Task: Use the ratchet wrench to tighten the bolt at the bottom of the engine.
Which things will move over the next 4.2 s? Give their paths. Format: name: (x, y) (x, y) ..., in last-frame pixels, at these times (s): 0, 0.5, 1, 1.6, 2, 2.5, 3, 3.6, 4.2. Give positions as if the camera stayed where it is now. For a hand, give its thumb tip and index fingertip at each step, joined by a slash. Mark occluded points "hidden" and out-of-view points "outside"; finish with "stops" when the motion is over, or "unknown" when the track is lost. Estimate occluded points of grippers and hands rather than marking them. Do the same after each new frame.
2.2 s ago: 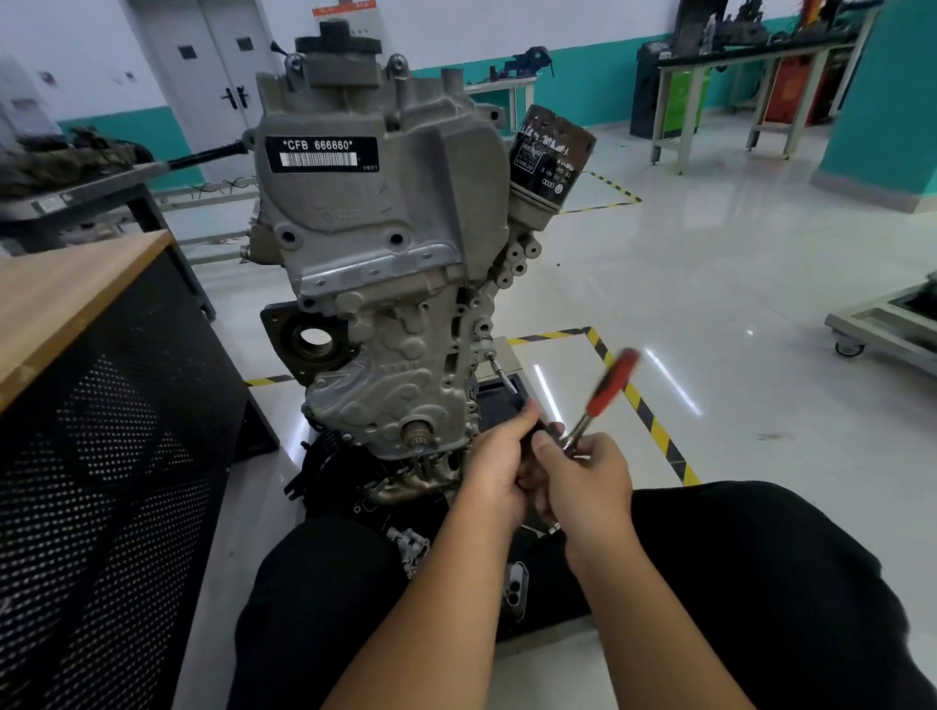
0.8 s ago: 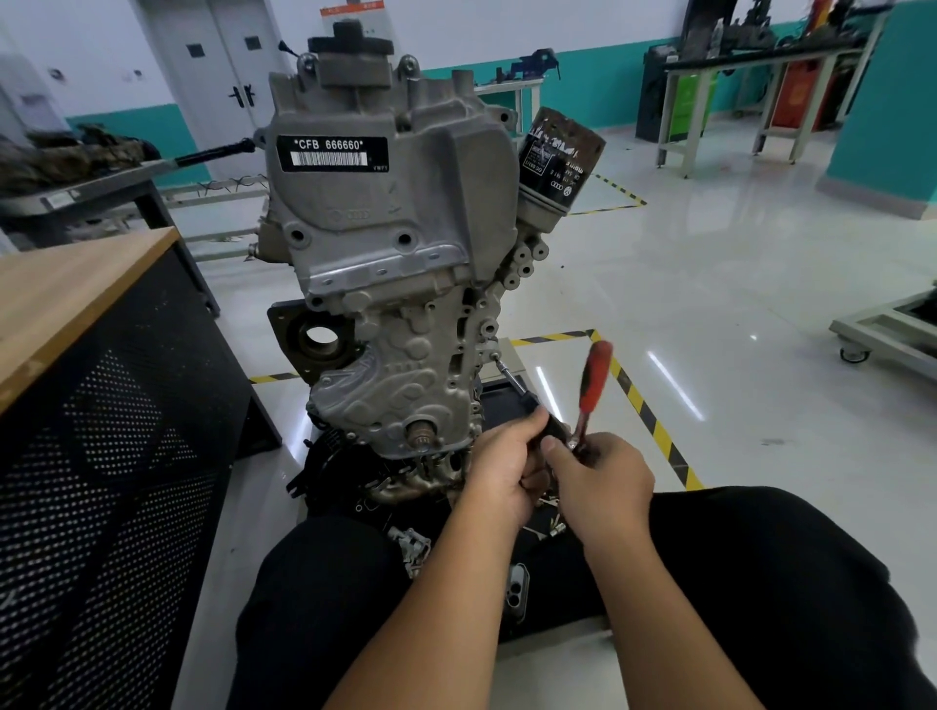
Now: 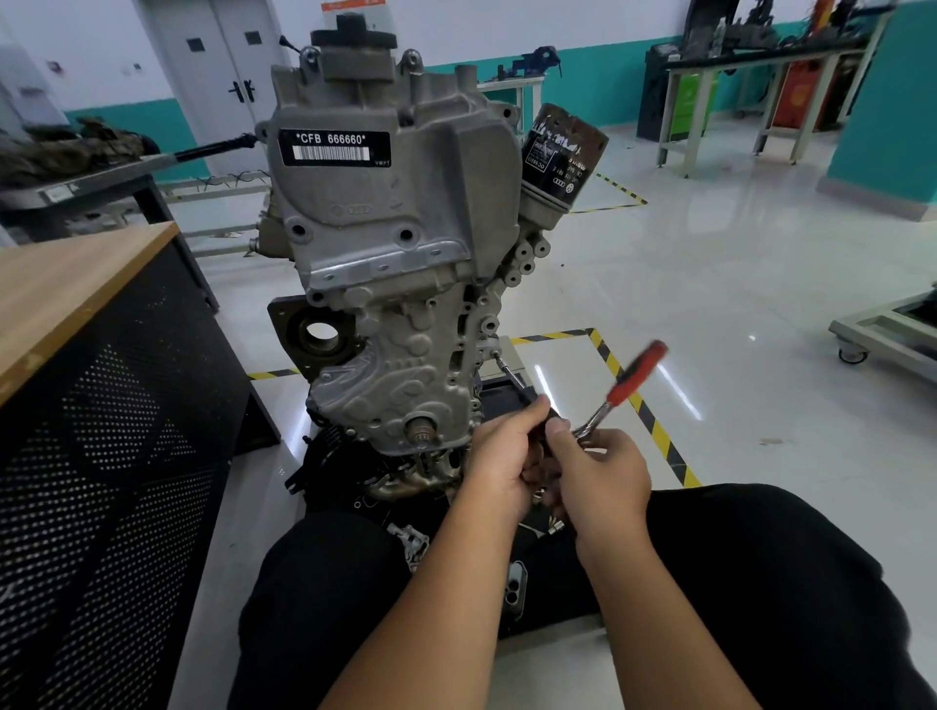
red-handled ratchet wrench with black socket extension: (593, 422) (601, 437) (576, 435) (604, 431) (606, 430) (590, 427) (606, 446) (604, 432) (584, 427)
left hand: (552, 404)/(559, 426) (546, 417)/(556, 424) (547, 416)/(555, 428) (546, 415)/(550, 428) (547, 416)/(550, 428) (555, 412)/(561, 435) (548, 411)/(561, 432) (549, 402)/(557, 426) (546, 407)/(542, 438)
right hand: (553, 420)/(565, 440) (556, 430)/(561, 451) (543, 442)/(565, 457) (559, 423)/(563, 451) (567, 422)/(564, 457) (555, 428)/(559, 455) (568, 429)/(563, 444) (563, 423)/(559, 446) (554, 428)/(564, 444)

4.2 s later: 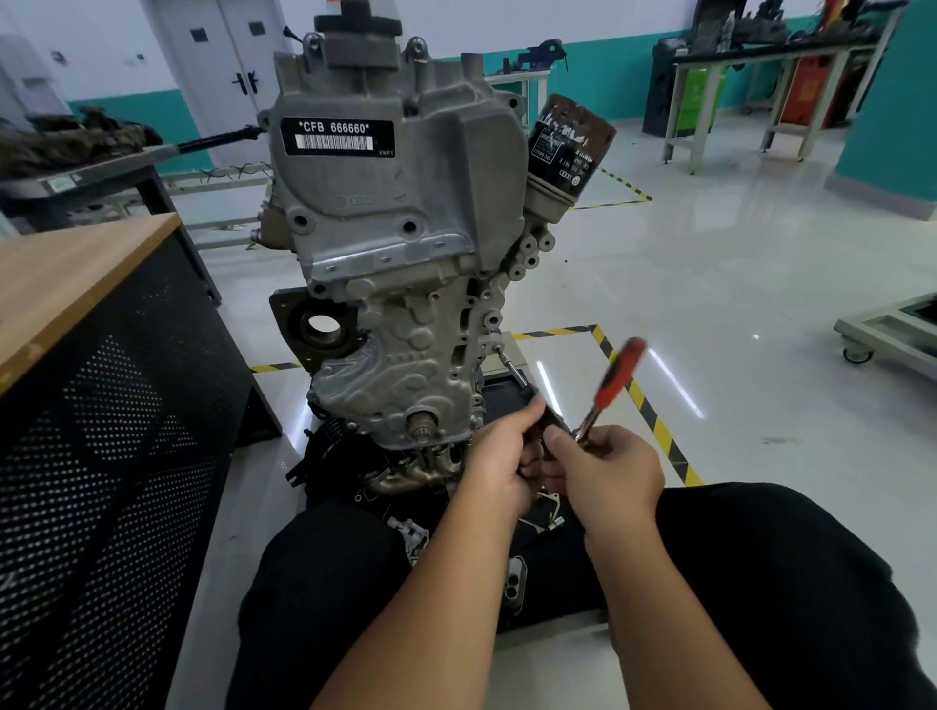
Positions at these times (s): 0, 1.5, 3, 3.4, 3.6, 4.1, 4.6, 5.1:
red-handled ratchet wrench with black socket extension: (587, 423) (598, 432) (612, 443) (606, 439) (572, 426) (607, 441) (562, 432) (593, 420)
left hand: (549, 402)/(545, 433) (560, 400)/(557, 429) (547, 397)/(551, 428) (545, 405)/(559, 418) (552, 402)/(563, 418) (551, 405)/(558, 425) (567, 402)/(567, 422) (554, 399)/(551, 428)
right hand: (556, 423)/(567, 440) (562, 416)/(555, 446) (562, 415)/(549, 443) (563, 415)/(554, 442) (552, 416)/(562, 433) (564, 420)/(552, 439) (541, 436)/(556, 450) (563, 416)/(558, 448)

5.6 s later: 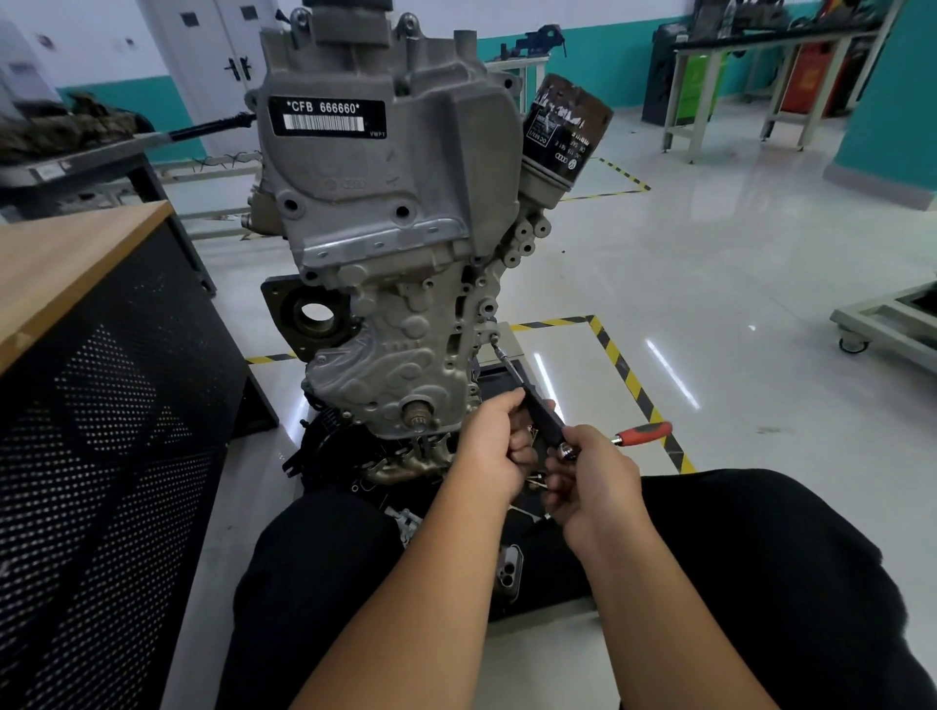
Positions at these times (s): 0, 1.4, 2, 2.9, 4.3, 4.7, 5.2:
red-handled ratchet wrench with black socket extension: (609, 441) (578, 447) (573, 442) (577, 442) (624, 438) (603, 440) (590, 422)
left hand: (523, 398)/(536, 406) (483, 414)/(478, 414) (459, 401)/(449, 394) (416, 371)/(425, 370) (495, 319)/(514, 317) (494, 320)/(514, 322) (491, 309)/(501, 318)
right hand: (558, 436)/(551, 445) (569, 439)/(577, 447) (564, 431)/(558, 441) (565, 433)/(567, 438) (565, 444)/(569, 449) (540, 428)/(548, 439) (524, 428)/(550, 410)

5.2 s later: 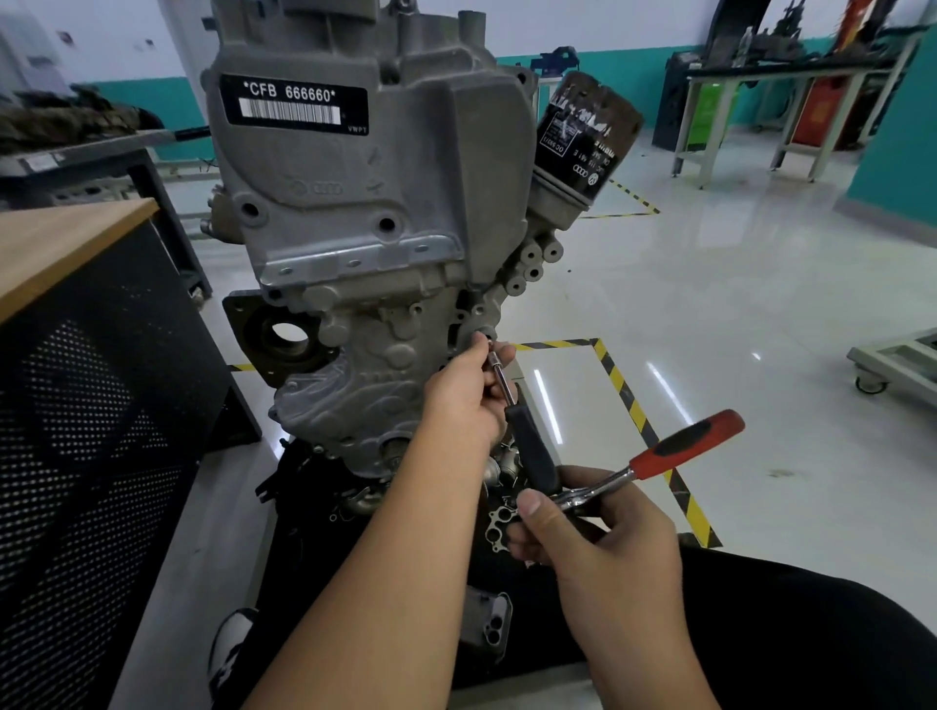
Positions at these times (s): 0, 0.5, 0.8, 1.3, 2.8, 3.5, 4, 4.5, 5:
red-handled ratchet wrench with black socket extension: (600, 487) (621, 503) (623, 507) (625, 506) (619, 483) (612, 453) (597, 473) (618, 458) (579, 448)
left hand: (489, 339)/(499, 351) (482, 332)/(494, 340) (484, 322)/(500, 326) (482, 329)/(491, 329) (480, 305)/(487, 328) (515, 340)/(552, 368) (529, 410)/(535, 407) (564, 384)/(570, 421) (546, 404)/(569, 403)
right hand: (520, 497)/(553, 475) (538, 504)/(560, 492) (528, 498)/(556, 492) (528, 498)/(554, 494) (524, 475)/(561, 468) (531, 453)/(555, 463) (560, 455)/(551, 469) (570, 460)/(588, 462) (612, 433)/(586, 452)

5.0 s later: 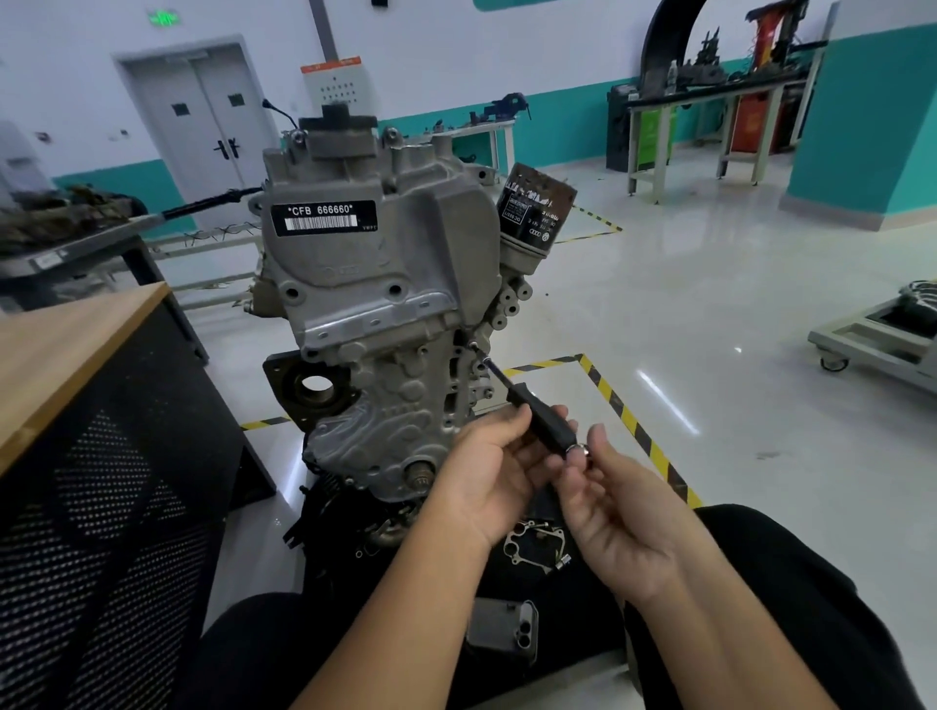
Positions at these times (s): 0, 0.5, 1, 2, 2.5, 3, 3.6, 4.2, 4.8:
red-handled ratchet wrench with black socket extension: (564, 439) (594, 438) (602, 439) (584, 451) (565, 470) (606, 442) (608, 433) (583, 441) (615, 450)
left hand: (535, 411)/(553, 408) (536, 415)/(555, 416) (535, 408)/(553, 411) (547, 420)/(556, 432) (535, 413)/(545, 419) (543, 425)/(553, 417) stops
right hand: (584, 423)/(567, 439) (560, 437)/(572, 434) (561, 426)/(558, 447) (548, 452)/(572, 459) (571, 441)/(555, 456) (566, 443)/(566, 463) (573, 427)/(561, 468) (563, 442)/(585, 445) (579, 433)/(577, 458)

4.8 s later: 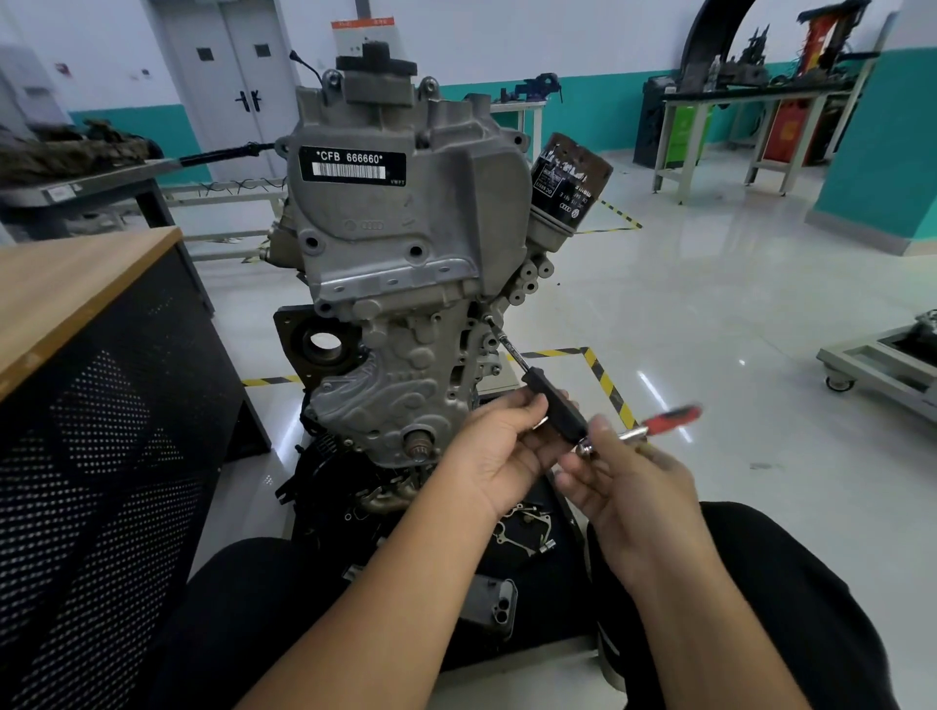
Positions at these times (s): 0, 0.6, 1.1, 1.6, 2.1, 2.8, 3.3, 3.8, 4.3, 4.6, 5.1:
red-handled ratchet wrench with black socket extension: (622, 436) (625, 420) (614, 425) (615, 433) (607, 417) (608, 446) (632, 446) (640, 441) (635, 437) stops
left hand: (551, 403)/(562, 393) (559, 392)/(572, 394) (567, 405)/(572, 397) (568, 402)/(555, 402) (575, 393)/(575, 393) (562, 411)/(559, 405) (495, 346)/(514, 346) (489, 317)/(508, 324) (498, 313)/(505, 329) stops
right hand: (588, 415)/(583, 439) (591, 410)/(588, 434) (573, 429)/(590, 430) (574, 422)/(578, 443) (581, 424)/(595, 425) (559, 450)/(568, 449) (574, 450)/(580, 451) (582, 450)/(587, 451) (573, 441)/(585, 447) (571, 438)/(581, 440) (560, 430)/(574, 436)

